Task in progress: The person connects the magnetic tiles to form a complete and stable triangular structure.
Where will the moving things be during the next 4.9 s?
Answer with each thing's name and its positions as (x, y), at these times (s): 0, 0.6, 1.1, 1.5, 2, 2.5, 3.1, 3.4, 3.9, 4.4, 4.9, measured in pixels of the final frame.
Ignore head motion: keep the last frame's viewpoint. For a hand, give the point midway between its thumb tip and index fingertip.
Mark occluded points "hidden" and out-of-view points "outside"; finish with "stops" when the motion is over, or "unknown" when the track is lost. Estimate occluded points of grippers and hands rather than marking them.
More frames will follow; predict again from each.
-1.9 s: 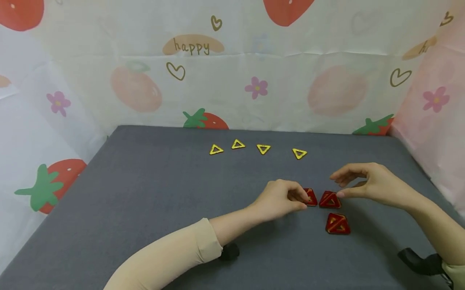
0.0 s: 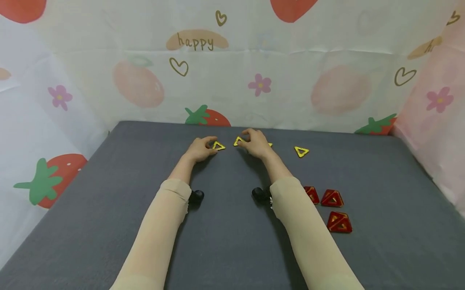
yellow and red triangular magnetic tile: (219, 147) (219, 147) (219, 148) (219, 147) (218, 148) (218, 148) (216, 148) (216, 148) (214, 149) (212, 150) (215, 156)
yellow and red triangular magnetic tile: (239, 142) (240, 142) (239, 144) (240, 143) (240, 144) (235, 160) (232, 203) (233, 206) stops
right hand: (237, 138) (234, 138) (235, 141) (236, 141) (236, 139) (231, 156) (227, 194) (228, 198) stops

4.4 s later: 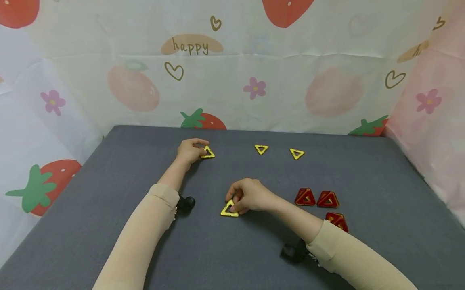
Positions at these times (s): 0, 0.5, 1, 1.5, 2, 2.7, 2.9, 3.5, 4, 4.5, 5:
yellow and red triangular magnetic tile: (208, 153) (212, 160) (212, 175) (216, 194) (221, 203) stops
left hand: (207, 147) (209, 154) (210, 168) (214, 186) (219, 194) (220, 199) (220, 199) (219, 208) stops
right hand: (226, 203) (226, 203) (230, 203) (229, 203) (230, 203) (230, 203) (230, 203) (230, 203) (230, 203) (229, 200) (234, 167)

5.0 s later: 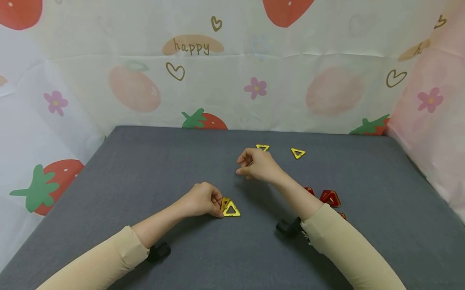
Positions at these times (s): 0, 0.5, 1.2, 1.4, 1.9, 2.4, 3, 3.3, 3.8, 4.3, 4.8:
yellow and red triangular magnetic tile: (262, 148) (262, 148) (263, 148) (263, 148) (263, 147) (261, 147) (255, 141) (248, 143) (239, 158) (240, 190) (239, 202)
right hand: (235, 166) (254, 138) (259, 145) (259, 147) (259, 148) (258, 144) (253, 140) (248, 140) (237, 154) (237, 184) (236, 195)

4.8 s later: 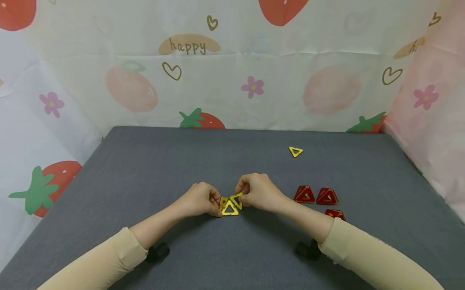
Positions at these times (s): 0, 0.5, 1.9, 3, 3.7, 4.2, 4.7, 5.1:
right hand: (234, 194) (232, 198) (228, 202) (233, 161) (275, 120) (289, 142) (286, 150) (288, 152)

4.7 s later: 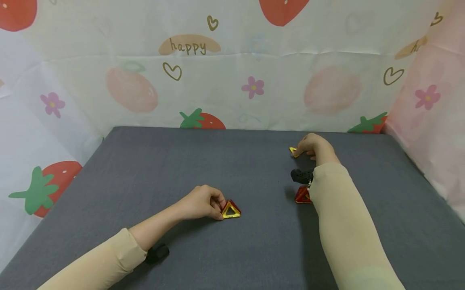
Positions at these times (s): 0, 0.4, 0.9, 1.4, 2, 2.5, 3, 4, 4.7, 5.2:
yellow and red triangular magnetic tile: (296, 151) (295, 151) (294, 151) (283, 140) (275, 133) (265, 140) (247, 167) (228, 212) stops
right hand: (287, 151) (288, 152) (287, 148) (276, 138) (271, 135) (261, 140) (245, 164) (226, 210) (229, 205) (229, 206)

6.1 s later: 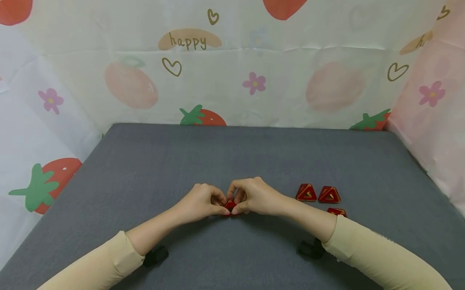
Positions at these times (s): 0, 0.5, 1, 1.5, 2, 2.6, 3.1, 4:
yellow and red triangular magnetic tile: (227, 205) (227, 206) (227, 206) (226, 208) (233, 206) (261, 202) (295, 211) hidden
yellow and red triangular magnetic tile: (231, 212) (231, 213) (231, 213) (230, 214) (236, 212) (264, 209) (298, 219) hidden
yellow and red triangular magnetic tile: (234, 205) (234, 206) (234, 206) (234, 206) (239, 205) (267, 201) (302, 210) hidden
yellow and red triangular magnetic tile: (230, 207) (230, 208) (230, 209) (230, 210) (236, 208) (264, 204) (298, 214) hidden
left hand: (226, 206) (224, 208) (224, 206) (223, 207) (230, 204) (256, 200) (287, 209) unknown
right hand: (227, 202) (227, 203) (228, 204) (227, 203) (234, 201) (260, 197) (291, 207) unknown

